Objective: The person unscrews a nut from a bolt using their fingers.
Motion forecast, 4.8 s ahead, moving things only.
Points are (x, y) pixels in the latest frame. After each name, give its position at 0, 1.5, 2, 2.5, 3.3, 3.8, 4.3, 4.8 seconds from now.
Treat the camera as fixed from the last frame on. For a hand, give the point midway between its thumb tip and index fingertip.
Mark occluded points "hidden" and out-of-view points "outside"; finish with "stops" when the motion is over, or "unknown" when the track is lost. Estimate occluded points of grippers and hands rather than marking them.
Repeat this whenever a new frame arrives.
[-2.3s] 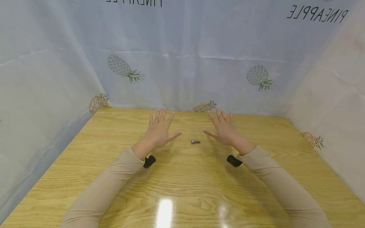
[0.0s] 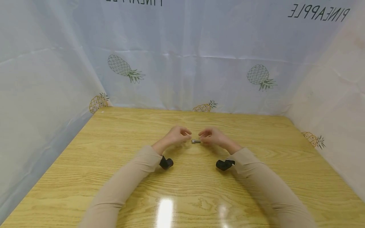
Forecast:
silver metal bolt: (196, 142) (194, 143) (193, 138) (192, 135) (191, 133) stops
small silver hex nut: (194, 141) (194, 143) (192, 138) (191, 135) (189, 133) hidden hidden hidden
left hand: (191, 136) (192, 144) (191, 139) (189, 135) (188, 133) stops
right hand: (200, 139) (198, 145) (197, 140) (195, 136) (193, 134) (189, 134) (189, 134) (189, 131)

